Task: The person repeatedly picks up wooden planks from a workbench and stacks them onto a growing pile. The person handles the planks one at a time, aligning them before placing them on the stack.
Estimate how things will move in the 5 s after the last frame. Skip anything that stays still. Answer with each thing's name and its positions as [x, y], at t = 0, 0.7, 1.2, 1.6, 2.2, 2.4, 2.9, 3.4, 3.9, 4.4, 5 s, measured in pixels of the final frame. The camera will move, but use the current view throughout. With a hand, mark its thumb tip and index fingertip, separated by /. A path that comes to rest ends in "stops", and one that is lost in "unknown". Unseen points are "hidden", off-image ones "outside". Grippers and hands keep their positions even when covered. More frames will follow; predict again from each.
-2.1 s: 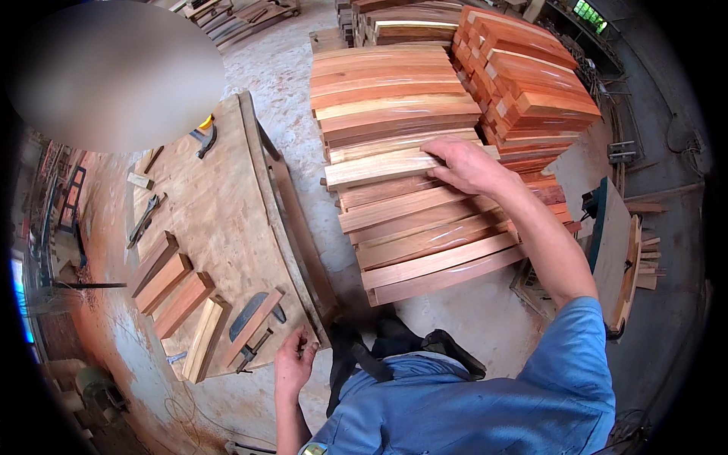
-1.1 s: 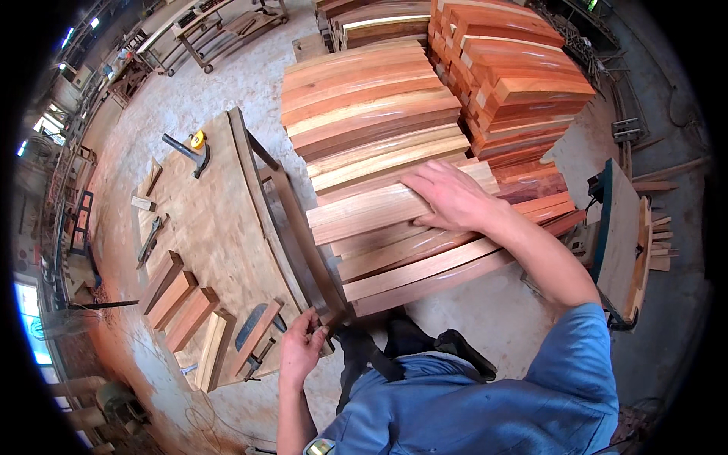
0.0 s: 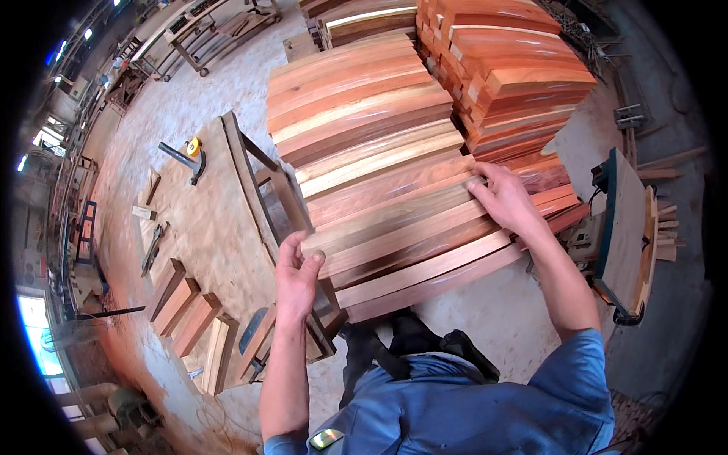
pair of pale yellow planks: [379, 158] [374, 157] [364, 161] [339, 177] [277, 252] [260, 271] [202, 299] [229, 294] [242, 298] [251, 301] [236, 284]
left hand: [321, 252]/[309, 232] [304, 195]/[301, 186] [296, 185]/[301, 183] [264, 225]/[261, 215] [263, 316]/[242, 304] [271, 337]/[247, 320] [244, 368]/[255, 334] [275, 352]/[276, 332] [266, 345]/[251, 325] [278, 352]/[269, 327] [275, 326]/[261, 305]
right hand: [470, 184]/[476, 166] [433, 146]/[448, 135] [429, 123]/[443, 126] [436, 120]/[437, 113] [362, 133]/[358, 130] [301, 146]/[304, 143] [192, 226]/[218, 201] [228, 280]/[240, 273] [262, 267]/[255, 278] [262, 272]/[257, 283] [250, 275]/[255, 271]

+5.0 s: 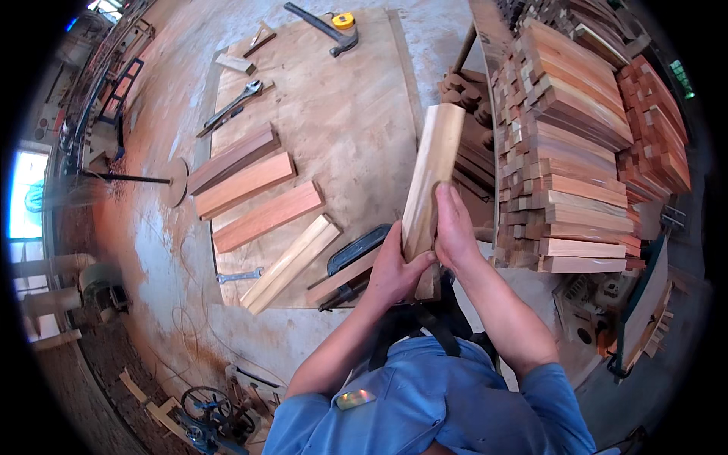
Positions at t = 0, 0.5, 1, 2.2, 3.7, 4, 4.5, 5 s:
grey-beige wooden plank: [588, 202] [588, 202] [588, 202] [588, 202] [588, 202] [585, 207] [603, 232] [593, 251]
pair of pale yellow planks: [430, 185] [387, 200] [297, 253] [311, 268] stops
left hand: [426, 252]/[408, 221] [385, 259]/[373, 231] [275, 301]/[258, 274] [444, 252]/[440, 213] [528, 209]/[514, 200] [528, 190]/[517, 195] [532, 239]/[531, 215] [524, 262]/[523, 238]
right hand: [445, 182]/[430, 180] [471, 263]/[465, 258] [440, 277]/[436, 274] [619, 260]/[626, 251] [623, 226]/[615, 223] [622, 212]/[614, 209] [634, 242]/[633, 229] [627, 256]/[628, 243]

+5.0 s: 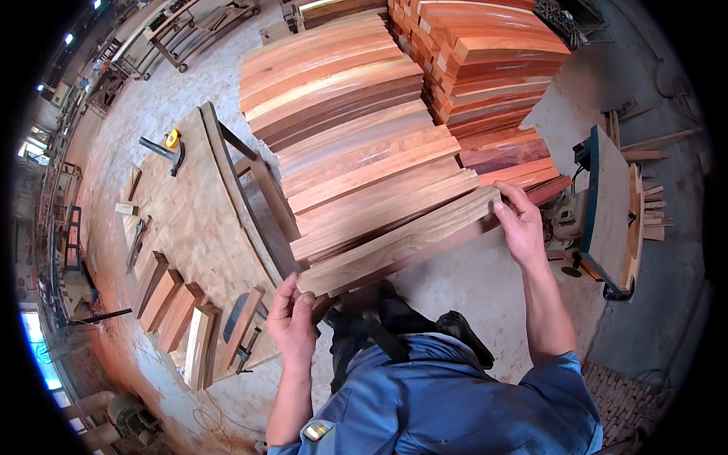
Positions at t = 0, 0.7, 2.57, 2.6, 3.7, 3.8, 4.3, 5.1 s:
grey-beige wooden plank: [400, 241] [377, 193] stops
pinkish-tan wooden plank: [369, 162] [369, 162] [360, 158] [359, 155] [354, 144] [359, 151] [363, 161] [364, 164]
left hand: [306, 295]/[293, 275] [291, 224]/[291, 220] [281, 196]/[279, 189] [278, 196]/[276, 188] [269, 183]/[260, 170] [276, 189]/[270, 180] [287, 192]/[281, 188] [251, 134]/[261, 141]
right hand: [496, 203]/[494, 184] [455, 143]/[458, 153] [447, 134]/[448, 124] [449, 133]/[450, 122] [445, 123]/[442, 112] [445, 127]/[443, 118] [440, 137]/[445, 131] [398, 75]/[416, 71]

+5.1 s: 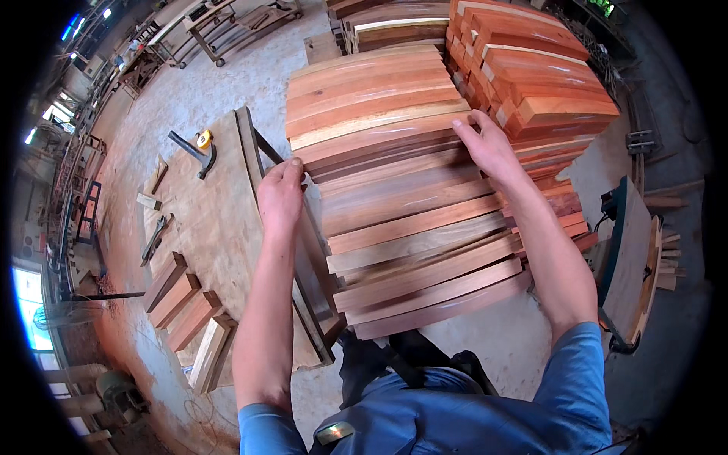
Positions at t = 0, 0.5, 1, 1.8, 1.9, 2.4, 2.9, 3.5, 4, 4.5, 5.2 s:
pinkish-tan wooden plank: [407, 207] [407, 207] [407, 203] [400, 199] [403, 198] [393, 197] [372, 270] [233, 340] [192, 328] [200, 314] [192, 321]
salmon-pink wooden plank: [381, 136] [403, 187] [404, 190] [396, 184] [399, 183] [389, 186] [360, 263] [218, 336] [186, 325] [197, 312] [188, 318]
left hand: [295, 159]/[304, 166] [315, 206]/[318, 212] [333, 222]/[312, 197] [317, 213]/[305, 198] [317, 211]/[307, 197] [297, 226]/[281, 209] [308, 337]/[293, 302] [261, 368]/[232, 325] [195, 333]/[183, 314] [202, 326]/[189, 309] [206, 271]/[197, 250]
right hand: [456, 121]/[471, 116] [481, 173]/[486, 164] [481, 172]/[480, 171] [481, 166]/[488, 154] [481, 164]/[487, 151] [510, 149]/[496, 138] [499, 151]/[473, 165] [194, 352]/[199, 314] [314, 331]/[310, 322] [328, 348]/[330, 340] [456, 155]/[472, 146]

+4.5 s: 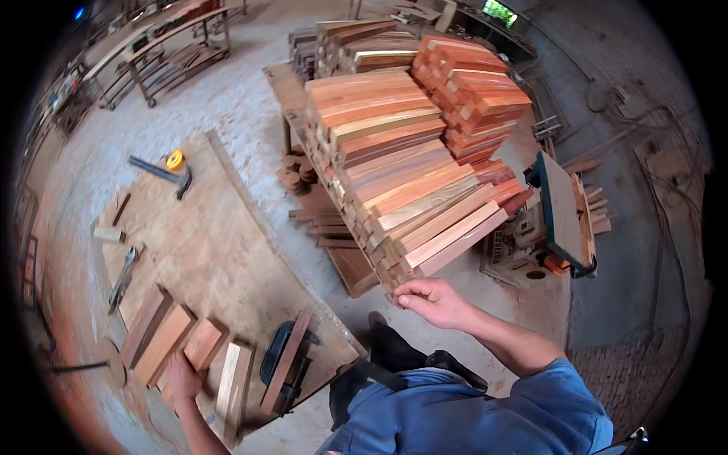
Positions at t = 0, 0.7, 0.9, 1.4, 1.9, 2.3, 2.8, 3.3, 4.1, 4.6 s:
orange wooden plank: [390, 133] [390, 133] [383, 143] [378, 131] [367, 117] [382, 120] [369, 249] [303, 295] [240, 304] [191, 360]
reddish-orange wooden plank: [378, 110] [378, 110] [378, 110] [378, 110] [368, 106] [381, 110] [349, 249] [267, 312] [251, 304] [197, 365]
left hand: [204, 369]/[184, 352] [228, 280]/[210, 260] [307, 197]/[293, 188] [318, 149]/[310, 152] [311, 121]/[309, 129] [309, 153]/[303, 142] [387, 310]/[374, 287] [313, 351]/[306, 326] [272, 366]/[229, 342] [197, 378]/[175, 356]
right hand: [400, 300]/[394, 297] [438, 144]/[443, 139] [425, 135]/[434, 127] [436, 113]/[439, 106] [421, 95]/[426, 93] [452, 77]/[442, 74] [316, 154]/[319, 144] [269, 265]/[266, 271] [245, 312]/[236, 304] [297, 316]/[295, 311]

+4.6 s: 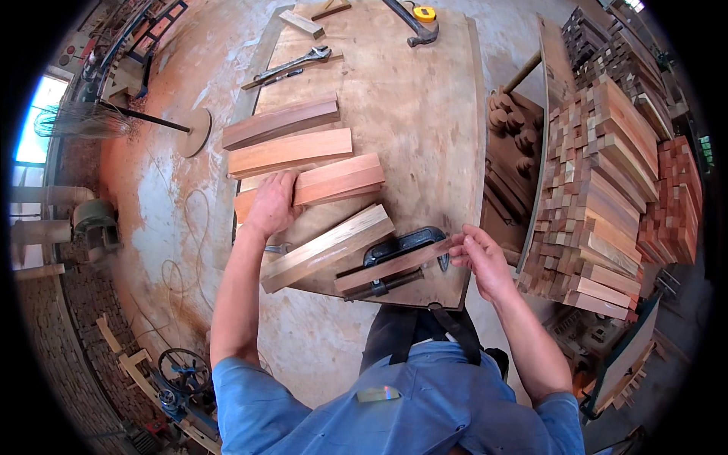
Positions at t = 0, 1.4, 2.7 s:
small silver spanner: [274, 248] [388, 247] [391, 256]
left hand: [300, 206]/[298, 171] [239, 304]/[236, 299] [343, 347]/[339, 338]
right hand: [466, 236]/[459, 228] [422, 260]/[410, 241] [454, 289]/[456, 265]

